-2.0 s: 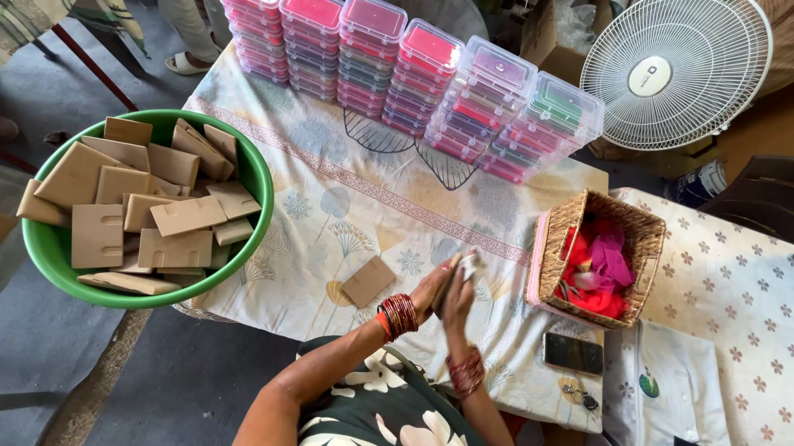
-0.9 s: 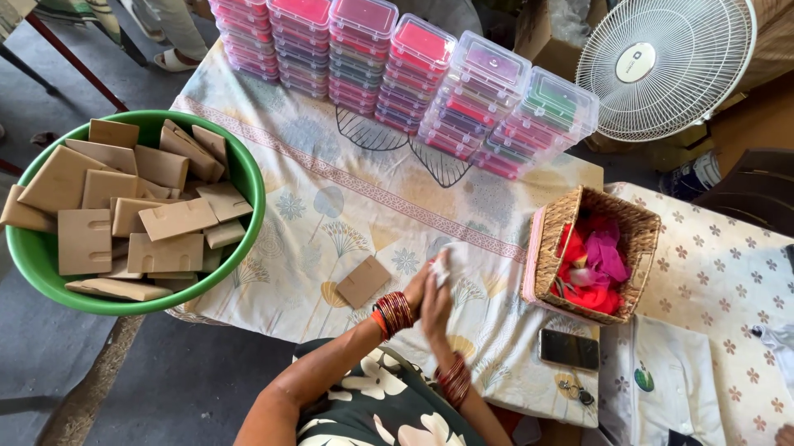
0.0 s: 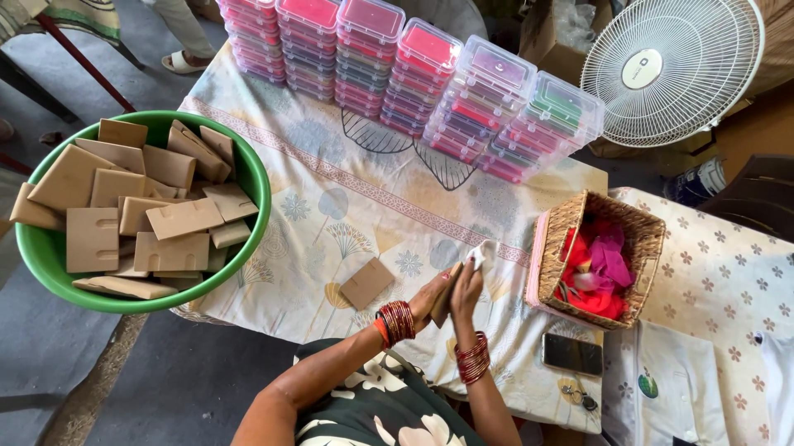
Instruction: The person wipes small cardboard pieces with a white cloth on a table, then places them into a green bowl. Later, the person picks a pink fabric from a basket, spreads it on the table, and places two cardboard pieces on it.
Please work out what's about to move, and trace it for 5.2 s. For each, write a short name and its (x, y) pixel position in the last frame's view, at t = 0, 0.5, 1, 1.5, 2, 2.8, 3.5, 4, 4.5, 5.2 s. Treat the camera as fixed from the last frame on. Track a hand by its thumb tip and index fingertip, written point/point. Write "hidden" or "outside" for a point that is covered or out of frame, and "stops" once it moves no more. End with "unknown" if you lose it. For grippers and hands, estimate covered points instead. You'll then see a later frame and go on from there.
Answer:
small brown cardboard piece: (445, 295) (448, 297) (447, 295) (442, 294) (449, 295) (450, 266) (446, 267) (435, 259) (439, 253) (448, 279)
white wiping cloth: (480, 254) (479, 251) (479, 255) (477, 270) (474, 265) (468, 283) (457, 289) (448, 265) (449, 271) (471, 253)
left hand: (447, 275)/(457, 268) (443, 277)/(453, 271) (446, 276)/(452, 268) (446, 287)/(443, 258) (448, 281)/(452, 264) (437, 258)/(431, 238) (450, 272)/(441, 257) (430, 251)/(444, 244) (435, 250)/(451, 261) (451, 262)/(461, 248)
right hand: (471, 265)/(459, 267) (474, 257)/(472, 251) (475, 266)/(463, 271) (486, 268)/(481, 255) (490, 268)/(478, 257) (469, 277)/(460, 258) (454, 285)/(461, 261) (435, 287)/(441, 266) (433, 288)/(443, 267) (464, 260)/(446, 268)

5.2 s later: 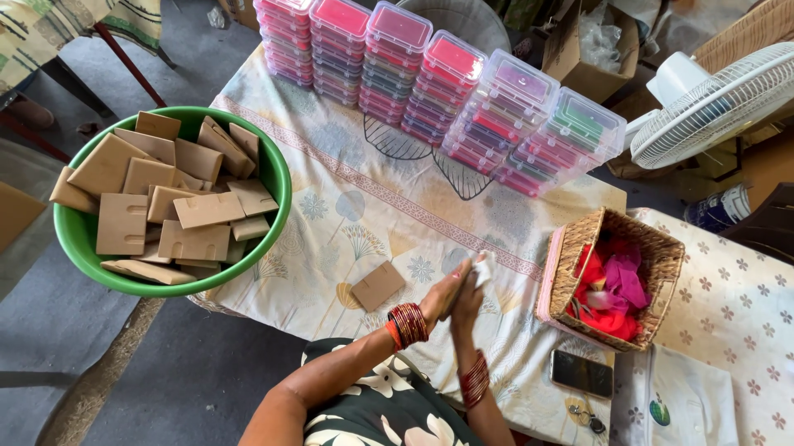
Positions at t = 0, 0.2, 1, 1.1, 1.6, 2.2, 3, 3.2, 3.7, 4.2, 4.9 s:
small brown cardboard piece: (457, 292) (457, 295) (447, 313) (446, 315) (449, 300) (460, 300) (454, 289) (453, 296) (461, 276) (462, 272) (472, 294)
white wiping cloth: (481, 269) (483, 270) (457, 277) (481, 262) (475, 268) (494, 267) (473, 285) (476, 279) (466, 285) (467, 283) (501, 263)
left hand: (460, 275)/(471, 263) (466, 272)/(475, 262) (439, 270)/(461, 278) (447, 278)/(467, 284) (444, 269)/(469, 281) (451, 277)/(476, 271) (456, 268)/(473, 272) (458, 274)/(472, 282) (453, 273)/(469, 278) (453, 271)/(472, 279) (468, 282)/(482, 272)
right hand: (474, 274)/(455, 282) (476, 276)/(456, 281) (448, 285)/(463, 266) (469, 270)/(461, 275) (459, 277)/(455, 272) (487, 272)/(478, 269) (460, 291)/(455, 281) (466, 285)/(456, 278) (459, 291)/(465, 273) (460, 288)/(461, 273) (496, 267)/(489, 259)

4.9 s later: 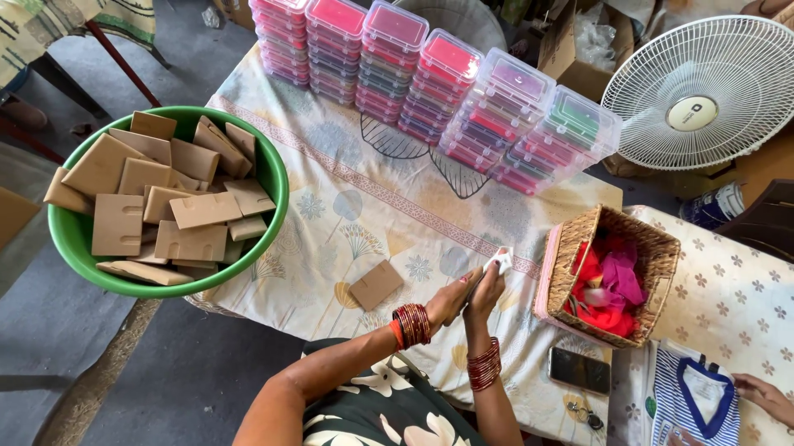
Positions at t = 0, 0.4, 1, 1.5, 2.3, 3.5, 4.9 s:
small brown cardboard piece: (470, 291) (464, 293) (470, 297) (468, 295) (453, 271) (401, 276) (444, 311)
white wiping cloth: (499, 260) (494, 262) (497, 261) (494, 259) (456, 295) (402, 300) (485, 281)
left hand: (466, 280)/(480, 270) (464, 273)/(475, 274) (466, 283)/(482, 278) (466, 279)/(480, 270) (450, 267)/(462, 259) (395, 273)/(407, 284) (449, 284)/(463, 287)
right hand: (494, 264)/(487, 257) (485, 267)/(472, 268) (491, 265)/(479, 266) (492, 272)/(479, 268) (456, 290)/(455, 279) (396, 307)/(403, 291) (477, 278)/(486, 264)

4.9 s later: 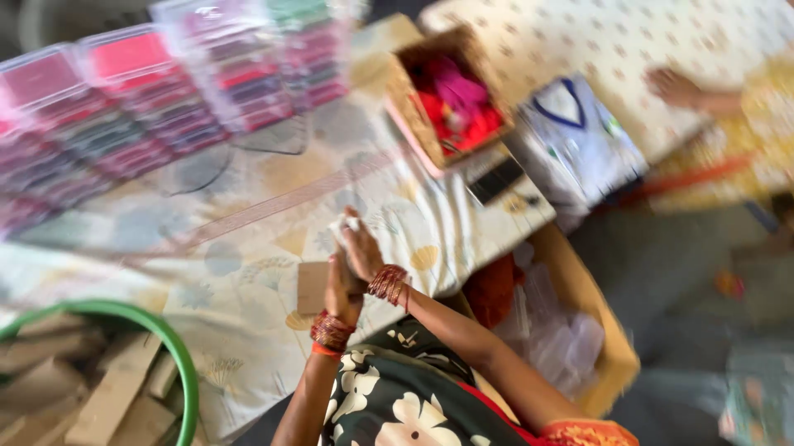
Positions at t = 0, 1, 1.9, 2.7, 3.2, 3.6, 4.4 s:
small brown cardboard piece: (352, 275) (370, 266) (363, 263) (348, 257) (332, 236) (336, 232) (363, 255)
white wiping cloth: (349, 225) (363, 208) (340, 206) (331, 251) (347, 269) (345, 235) (334, 207)
left hand: (330, 257)/(347, 242) (351, 254)/(353, 231) (341, 251)/(350, 231) (321, 247)/(344, 226) (309, 248)/(323, 222) (326, 235)/(328, 213) (338, 244)/(347, 218)
right hand: (340, 232)/(336, 213) (360, 215)/(365, 231) (345, 214)/(349, 188) (344, 268)/(334, 241) (345, 283)/(339, 261) (355, 251)/(348, 240) (344, 209)/(337, 189)

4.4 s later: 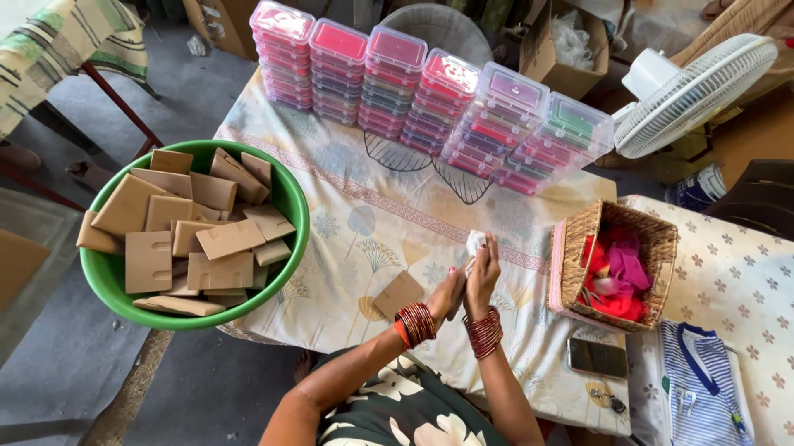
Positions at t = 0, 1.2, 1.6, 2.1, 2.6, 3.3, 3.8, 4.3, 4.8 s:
small brown cardboard piece: (460, 292) (455, 259) (457, 282) (448, 286) (457, 279) (448, 283) (444, 280) (447, 289) (450, 291)
white wiping cloth: (476, 243) (451, 261) (477, 241) (462, 251) (469, 255) (455, 262) (459, 253) (466, 254) (463, 260)
left hand: (455, 268)/(473, 258) (448, 255)/(463, 245) (458, 255)/(468, 247) (437, 256)/(459, 257) (447, 261)/(463, 259) (440, 260)/(464, 264) (431, 257)/(454, 266) (437, 261)/(461, 272) (451, 265)/(464, 269)
right hand: (484, 250)/(489, 234) (454, 281)/(464, 259) (476, 255)/(484, 235) (468, 261)/(472, 241) (474, 264)/(480, 245) (459, 272)/(463, 251) (461, 262)/(460, 245) (469, 262)/(469, 246) (474, 264)/(476, 245)

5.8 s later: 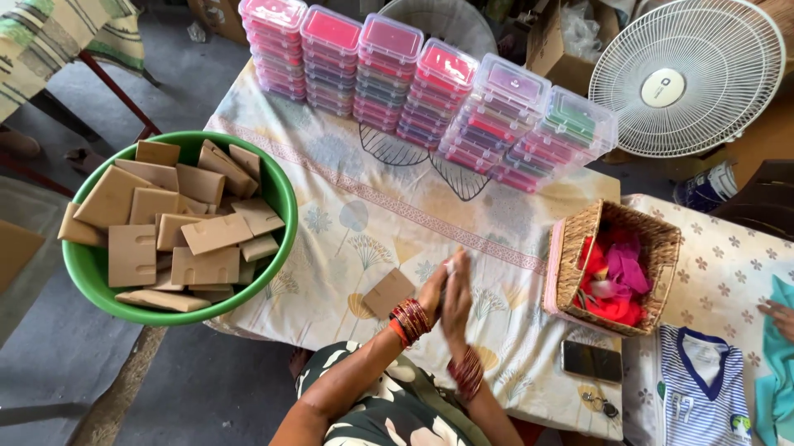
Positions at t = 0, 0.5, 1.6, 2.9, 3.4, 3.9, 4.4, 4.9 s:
small brown cardboard piece: (445, 282) (433, 283) (443, 267) (455, 298) (445, 289) (446, 290) (439, 293) (433, 291)
white wiping cloth: (450, 264) (440, 254) (439, 276) (476, 252) (469, 238) (469, 241) (457, 247) (443, 261)
left hand: (444, 261)/(460, 254) (434, 258)/(454, 258) (435, 261)/(453, 269) (450, 276)/(469, 274) (441, 267)/(459, 268) (442, 267)/(461, 269) (436, 267)/(455, 277) (431, 263)/(449, 266)
right hand: (456, 276)/(464, 254) (441, 267)/(444, 244) (442, 285)/(450, 262) (479, 256)/(486, 240) (469, 246)/(476, 229) (469, 250)/(475, 232) (461, 253)/(464, 235) (447, 270)/(449, 251)

